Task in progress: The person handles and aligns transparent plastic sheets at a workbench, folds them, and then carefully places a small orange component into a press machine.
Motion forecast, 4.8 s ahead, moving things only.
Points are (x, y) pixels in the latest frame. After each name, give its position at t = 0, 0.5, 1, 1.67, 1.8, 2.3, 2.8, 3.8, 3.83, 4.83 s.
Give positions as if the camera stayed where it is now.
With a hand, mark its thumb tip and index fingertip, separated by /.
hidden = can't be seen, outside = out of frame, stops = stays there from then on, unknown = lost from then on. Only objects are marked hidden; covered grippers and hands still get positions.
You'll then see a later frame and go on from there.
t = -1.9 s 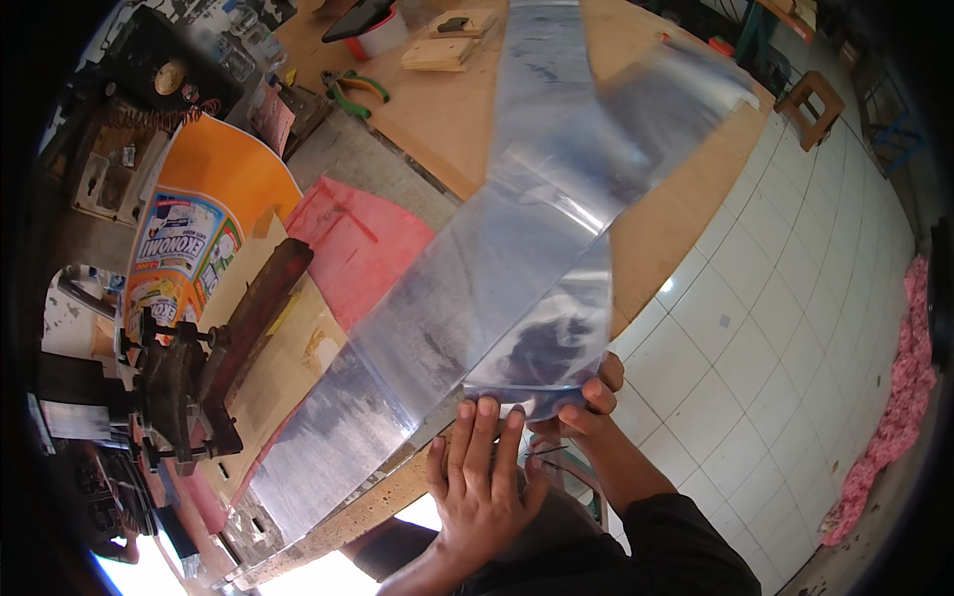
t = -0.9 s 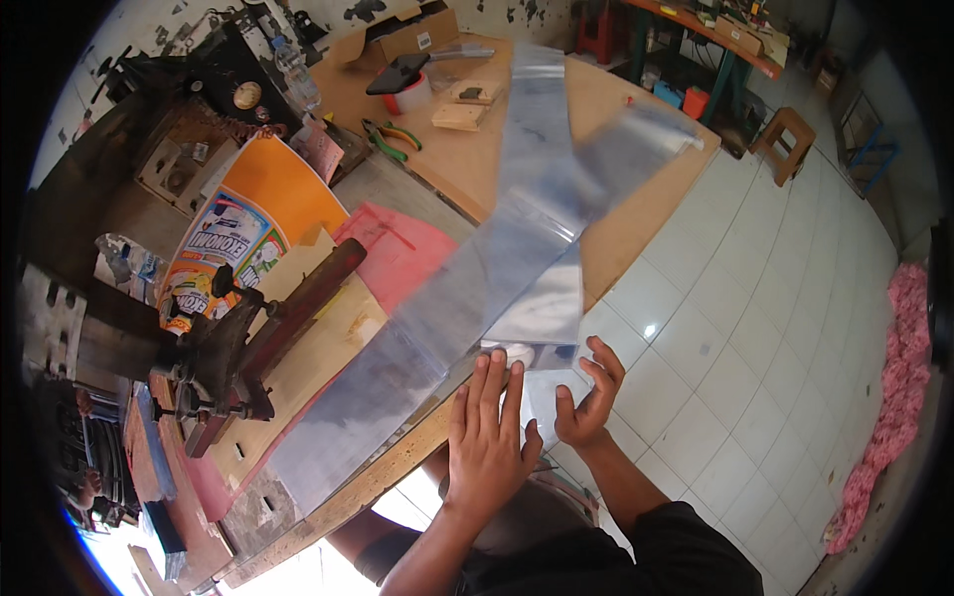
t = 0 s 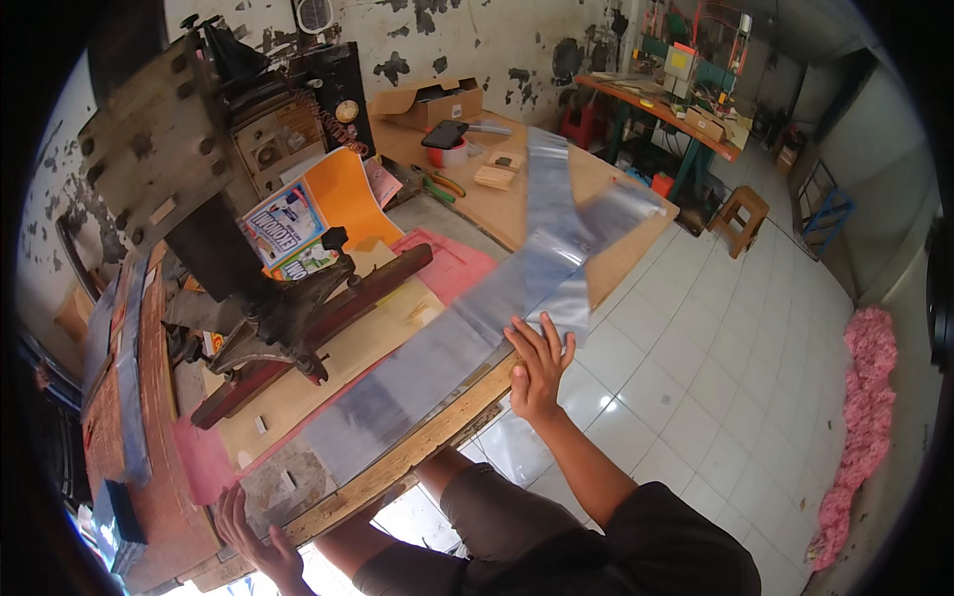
left hand: (270, 521)/(235, 492) (261, 504)/(241, 486) (259, 507)/(252, 506) (259, 507)/(253, 507) (231, 490)/(224, 490) (153, 411)/(135, 412) (210, 376)/(184, 355) (234, 421)/(212, 403) (234, 421)/(213, 404) (214, 350)/(183, 340)
right hand: (523, 362)/(510, 332) (501, 402)/(498, 365) (499, 405)/(497, 369) (450, 415)/(447, 387) (341, 434)/(323, 413) (130, 363)/(105, 357) (201, 370)/(202, 360) (233, 421)/(242, 405) (233, 422)/(242, 406) (225, 100)/(226, 196)

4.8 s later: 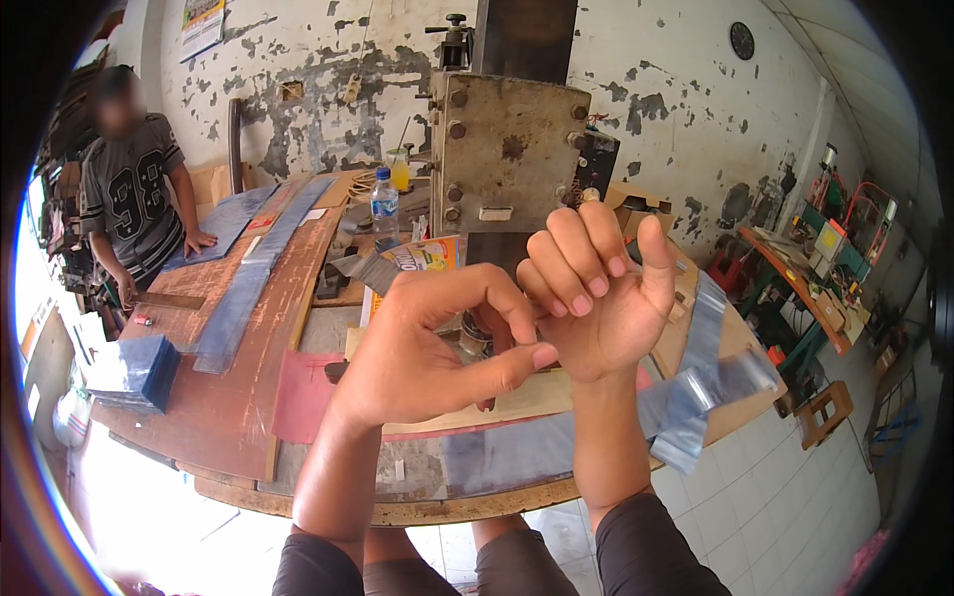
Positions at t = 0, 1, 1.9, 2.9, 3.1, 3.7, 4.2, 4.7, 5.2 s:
left hand: (538, 367)/(513, 344) (511, 296)/(500, 276) (484, 291)/(485, 284) (494, 274)/(500, 279) (497, 290)/(500, 291) (499, 297)/(499, 297) (512, 303)/(501, 295) (551, 345)/(530, 312) (541, 341)/(545, 308)
right hand: (657, 210)/(624, 273) (543, 302)/(621, 251) (524, 288)/(580, 303) (653, 198)/(626, 224) (661, 189)/(637, 263) (630, 188)/(612, 271) (620, 210)/(602, 265) (585, 305)/(589, 270) (572, 296)/(587, 271)

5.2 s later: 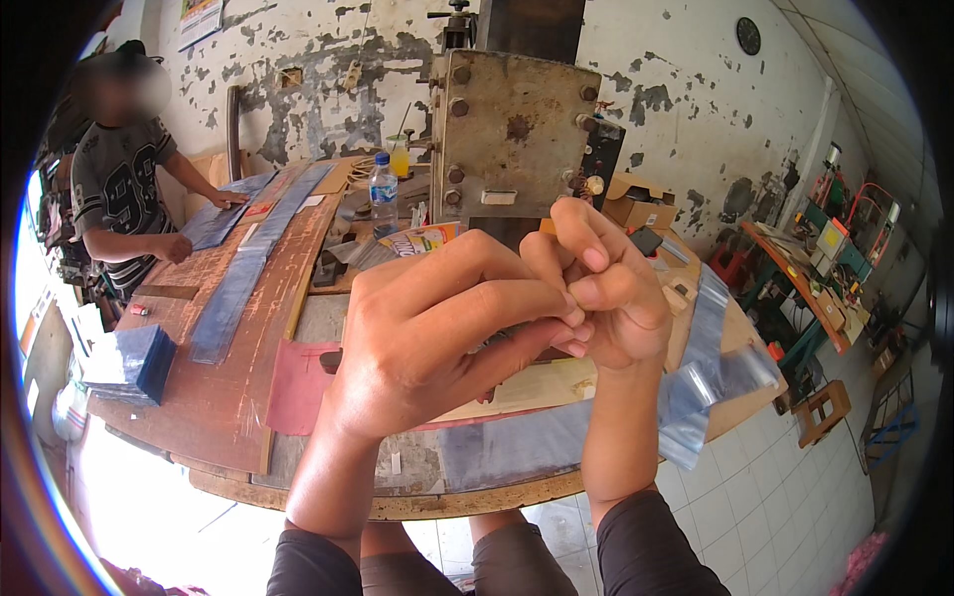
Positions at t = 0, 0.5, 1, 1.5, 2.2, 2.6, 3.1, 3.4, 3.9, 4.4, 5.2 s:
left hand: (548, 333)/(554, 299) (537, 335)/(554, 303) (541, 338)/(555, 304) (540, 340)/(552, 310) (543, 335)/(526, 303) (534, 315)/(525, 294) stops
right hand: (582, 286)/(598, 260) (578, 290)/(604, 257) (576, 295)/(604, 263) (577, 295)/(604, 266) (576, 291)/(622, 266) (565, 294)/(610, 307) (555, 296)/(593, 316) (552, 298)/(592, 315) stops

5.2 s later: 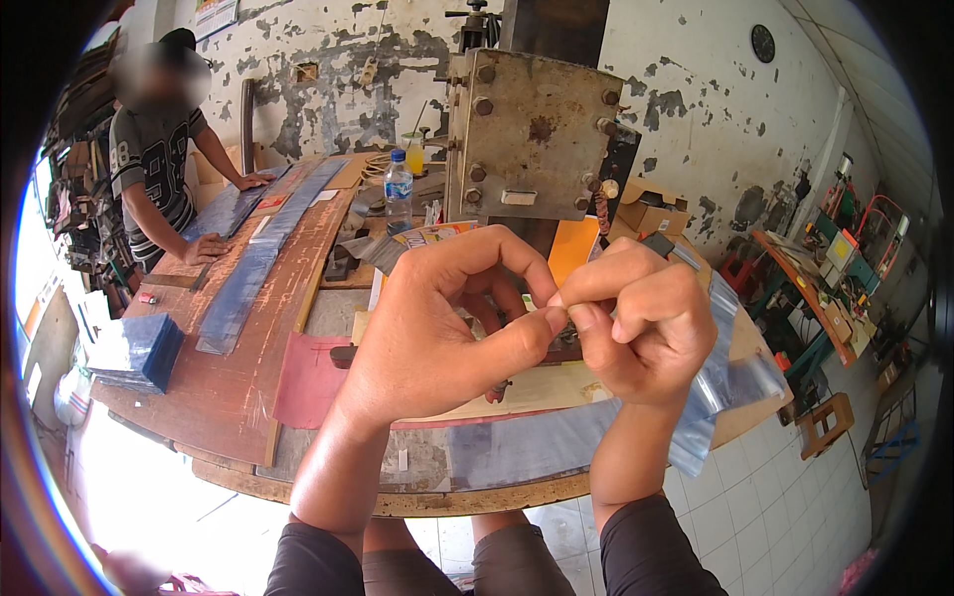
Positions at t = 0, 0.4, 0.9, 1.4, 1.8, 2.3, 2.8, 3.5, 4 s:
left hand: (549, 320)/(536, 297) (550, 322)/(541, 297) (545, 321)/(539, 310) (541, 324)/(536, 312) (536, 324)/(534, 314) (532, 330)/(529, 325) (536, 321)/(538, 315) stops
right hand: (573, 304)/(613, 319) (572, 303)/(612, 318) (565, 322)/(604, 327) (561, 324)/(599, 327) (560, 325)/(596, 331) (561, 328)/(596, 331) (570, 322)/(604, 331) unknown

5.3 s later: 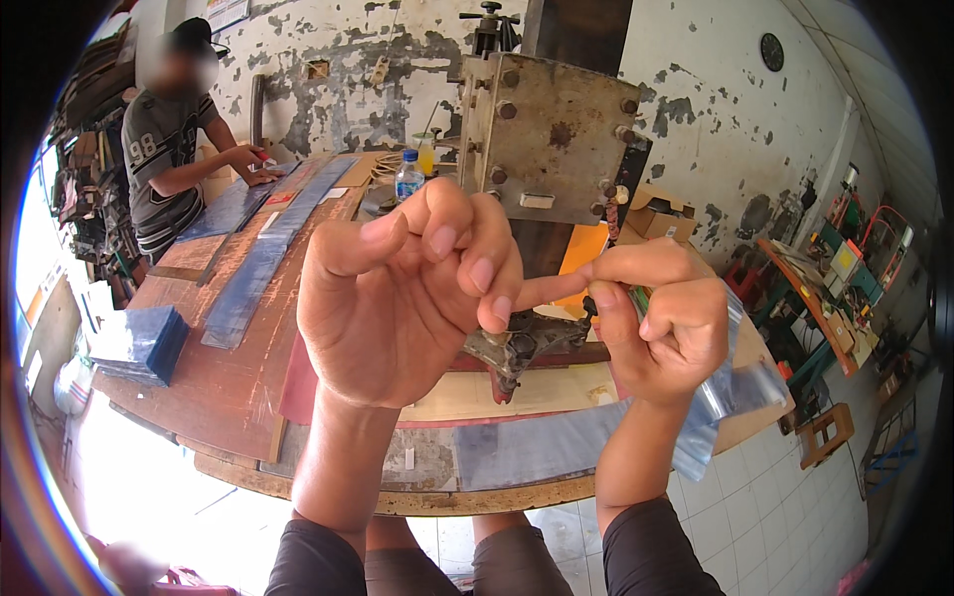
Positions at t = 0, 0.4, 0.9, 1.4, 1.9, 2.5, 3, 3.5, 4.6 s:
left hand: (368, 191)/(421, 249) (374, 197)/(429, 253) (367, 196)/(430, 252) (367, 205)/(434, 254) (356, 191)/(427, 252) (359, 191)/(442, 253) (495, 240)/(498, 261) (563, 272)/(556, 261) (555, 274)/(551, 264)
right hand: (595, 270)/(649, 318) (590, 272)/(642, 315) (587, 269)/(635, 309) (587, 261)/(640, 308) (590, 263)/(643, 309) (585, 267)/(634, 309) (596, 240)/(643, 245) (581, 251)/(628, 226) (569, 259)/(620, 238)

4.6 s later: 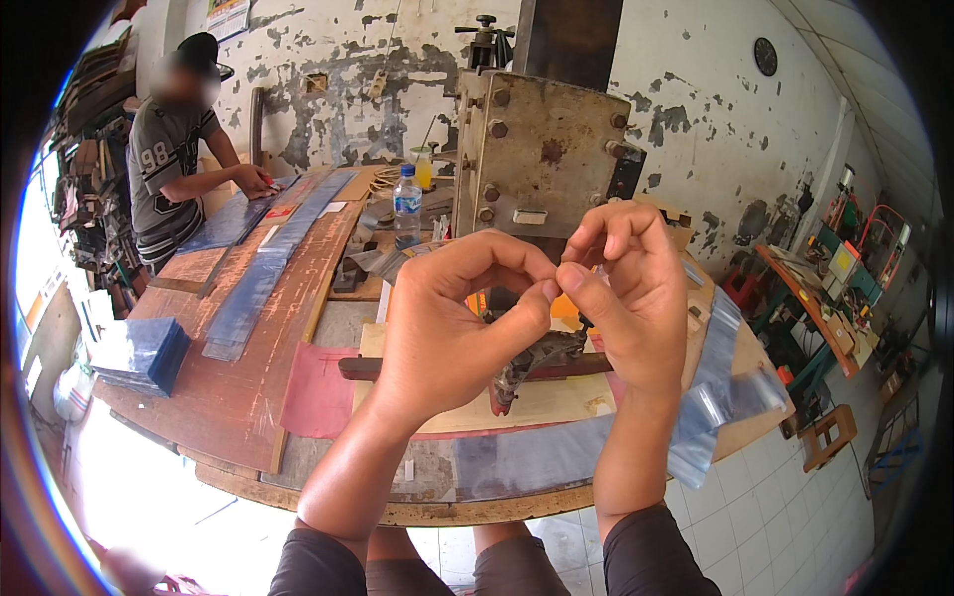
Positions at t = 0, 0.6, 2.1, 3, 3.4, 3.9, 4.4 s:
left hand: (547, 289)/(542, 279) (552, 300)/(548, 278) (553, 309)/(555, 290) (556, 308)/(548, 290) (540, 308)/(545, 285) (530, 315)/(542, 306) (535, 348)/(536, 335)
right hand: (560, 274)/(610, 252) (572, 272)/(628, 289) (568, 286)/(637, 323) (562, 287)/(631, 317) (560, 289)/(625, 311) (580, 302)/(609, 305) (574, 321)/(586, 308)

